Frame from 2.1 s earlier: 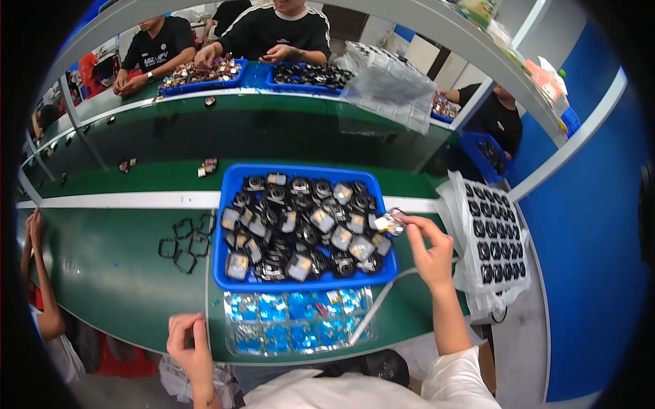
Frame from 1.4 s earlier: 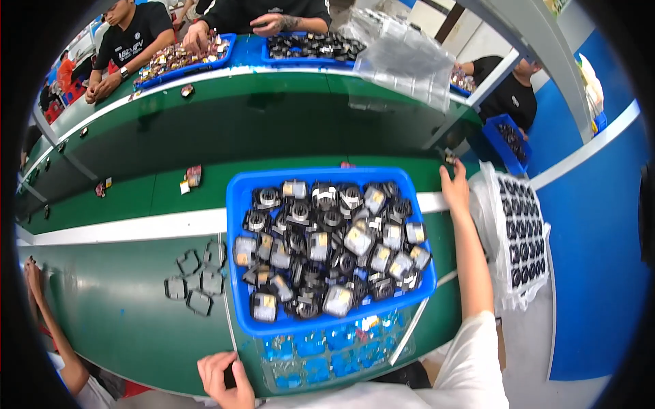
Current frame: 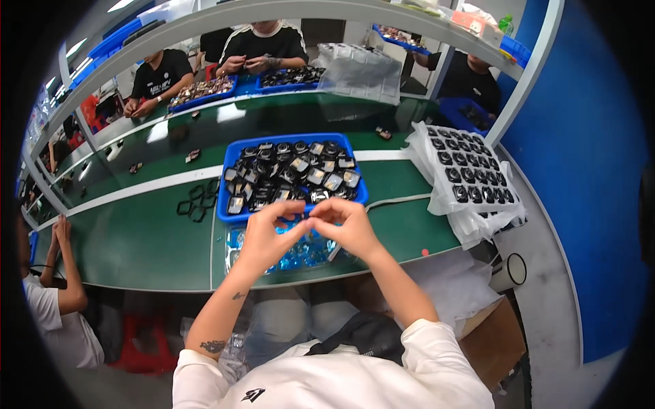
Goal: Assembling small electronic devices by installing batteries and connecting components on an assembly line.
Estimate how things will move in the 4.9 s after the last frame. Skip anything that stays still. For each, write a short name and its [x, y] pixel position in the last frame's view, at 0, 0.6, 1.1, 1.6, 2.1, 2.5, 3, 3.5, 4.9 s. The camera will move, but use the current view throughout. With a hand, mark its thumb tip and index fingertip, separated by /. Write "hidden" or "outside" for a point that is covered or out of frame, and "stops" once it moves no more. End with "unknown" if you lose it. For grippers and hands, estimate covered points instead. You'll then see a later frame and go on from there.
blue tray of red circuit boards: [401, 39] [401, 39] [436, 61] [368, 64] [176, 173] [143, 226] [150, 230] [151, 219] [151, 219]
red circuit board with battery: [307, 218] [343, 221] [348, 221] [360, 204] [376, 196] [384, 196] [380, 199] [338, 218] [329, 247]
left hand: [308, 222]/[302, 209] [388, 81]/[381, 86] [408, 66]/[411, 68] [323, 57]/[338, 55] [122, 205]/[132, 188] [103, 263]/[111, 248] [101, 238]/[114, 253] [182, 220]/[179, 209] [320, 246]/[289, 201]
right hand: [313, 221]/[312, 216] [348, 216]/[345, 212] [353, 219]/[352, 213] [366, 200]/[366, 196] [381, 192]/[382, 187] [388, 191]/[389, 187] [386, 196]/[387, 191] [347, 214]/[346, 208] [333, 243]/[331, 225]

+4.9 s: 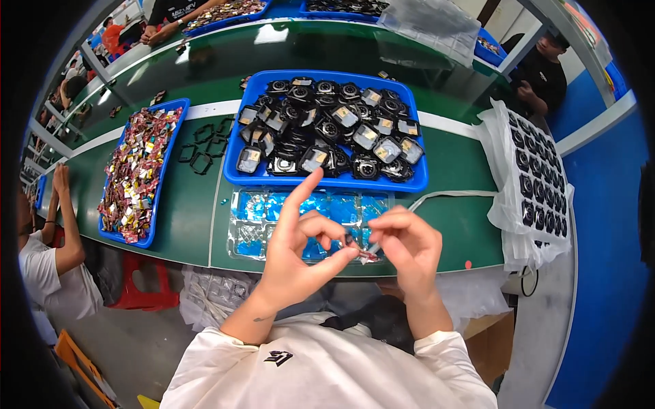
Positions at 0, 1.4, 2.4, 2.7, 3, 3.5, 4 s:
red circuit board with battery: [363, 253] [336, 250] [321, 249] [297, 219] [285, 212] [307, 217] [303, 219]
black watch case: [314, 160] [314, 160] [314, 160] [315, 159] [325, 164] [330, 211] [327, 211]
left hand: [351, 248]/[319, 175] [331, 242]/[334, 239] [318, 235]/[324, 235] [290, 211]/[297, 210] [288, 204]/[291, 200] [316, 208]/[320, 204] [313, 209]/[315, 207]
right hand: [370, 246]/[373, 222] [357, 240]/[352, 237] [357, 226]/[357, 223] [324, 162]/[337, 154] [327, 165]/[332, 158] [327, 218]/[321, 192] [323, 218]/[319, 195]

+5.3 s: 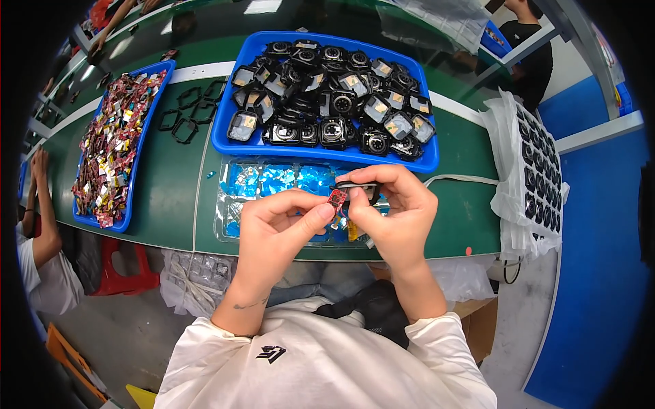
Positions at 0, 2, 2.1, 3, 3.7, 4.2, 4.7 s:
red circuit board with battery: [339, 198] [441, 68] [441, 68] [441, 68] [441, 68] hidden hidden
black watch case: [358, 191] [439, 65] [439, 65] [439, 65] [439, 65] hidden hidden
bunch of red circuit boards with batteries: hidden [113, 141] [113, 141] [92, 118] [329, 163] [397, 213] [367, 200]
left hand: [327, 210]/[328, 202] [132, 166]/[124, 116] [133, 164]/[123, 116] [102, 123]/[94, 110] [322, 186]/[344, 145] [384, 236]/[412, 188] [290, 195]/[310, 159]
right hand: [349, 191]/[350, 176] [458, 64]/[457, 65] [459, 60]/[458, 61] [436, 169]/[435, 163] [279, 277]/[263, 265] [322, 280]/[302, 255] [351, 287]/[323, 272]

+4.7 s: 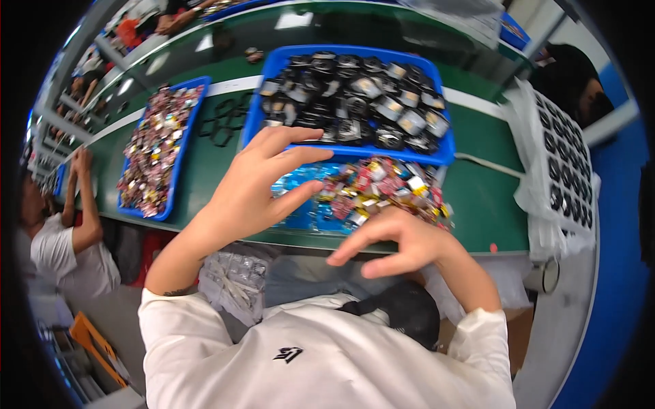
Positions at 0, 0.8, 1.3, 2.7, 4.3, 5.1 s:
bunch of red circuit boards with batteries: hidden [165, 145] [169, 141] [313, 177] [324, 186] [324, 186]
left hand: [311, 185]/[326, 153] [188, 150]/[171, 121] [186, 146]/[172, 122] [305, 208]/[333, 180] [280, 132]/[287, 124] [288, 191]/[294, 158]
right hand: [365, 274]/[339, 258] [372, 263]/[354, 251] [367, 256]/[353, 246] [264, 273]/[241, 254] [279, 206]/[258, 199] [407, 265]/[410, 242]

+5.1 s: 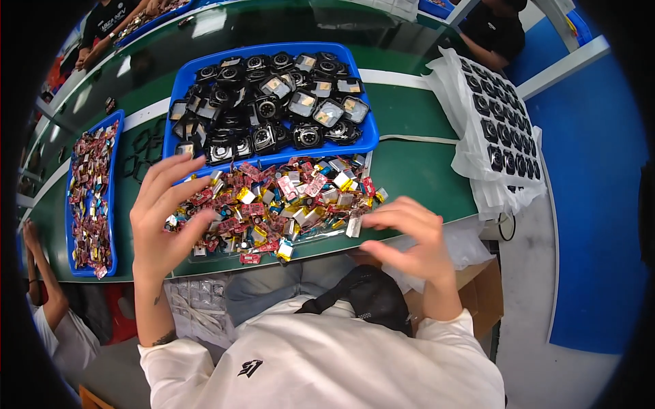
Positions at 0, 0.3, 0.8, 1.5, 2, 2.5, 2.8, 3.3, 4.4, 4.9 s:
red circuit board with battery: hidden [378, 215] [382, 213] [381, 209] [389, 197] [373, 91] [291, 30] [278, 34] [277, 39] [247, 41]
left hand: [213, 217]/[210, 182] [280, 259]/[297, 203] [270, 252]/[282, 201] [260, 237]/[278, 198] [268, 217]/[287, 185] [330, 130]/[344, 73] [268, 67]/[284, 10] [252, 35]/[255, 42] [269, 47]/[262, 40] [268, 35]/[269, 34]
right hand: [352, 261]/[348, 237] [376, 226]/[381, 207] [382, 218]/[386, 206] [375, 226]/[381, 198] [403, 193]/[405, 189] [390, 54]/[380, 48] outside [307, 40]/[303, 9] [300, 25]/outside [303, 9]/outside

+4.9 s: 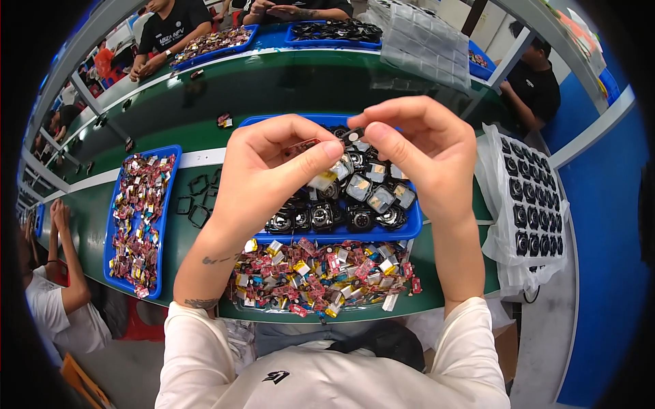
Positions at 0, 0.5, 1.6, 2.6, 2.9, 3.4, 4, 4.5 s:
red circuit board with battery: [319, 153] [316, 153] [297, 142] [296, 137] [319, 135] [344, 126] [347, 130] [285, 100]
black watch case: hidden hidden [341, 126] [340, 127] [352, 123] [364, 121] [358, 126] [280, 95]
left hand: [338, 151]/[338, 145] [337, 150]/[337, 150] [326, 134]/[326, 136] [322, 126]/[324, 128] [332, 132]/[333, 127] [337, 138]/[336, 134] [347, 136]/[345, 131] [284, 92]/[276, 97]
right hand: [371, 130]/[369, 114] [366, 130]/[373, 112] [346, 130]/[345, 110] [339, 134]/[334, 118] [353, 123]/[347, 112] [359, 121]/[361, 107] [359, 125]/[367, 115] [400, 96]/[398, 85]

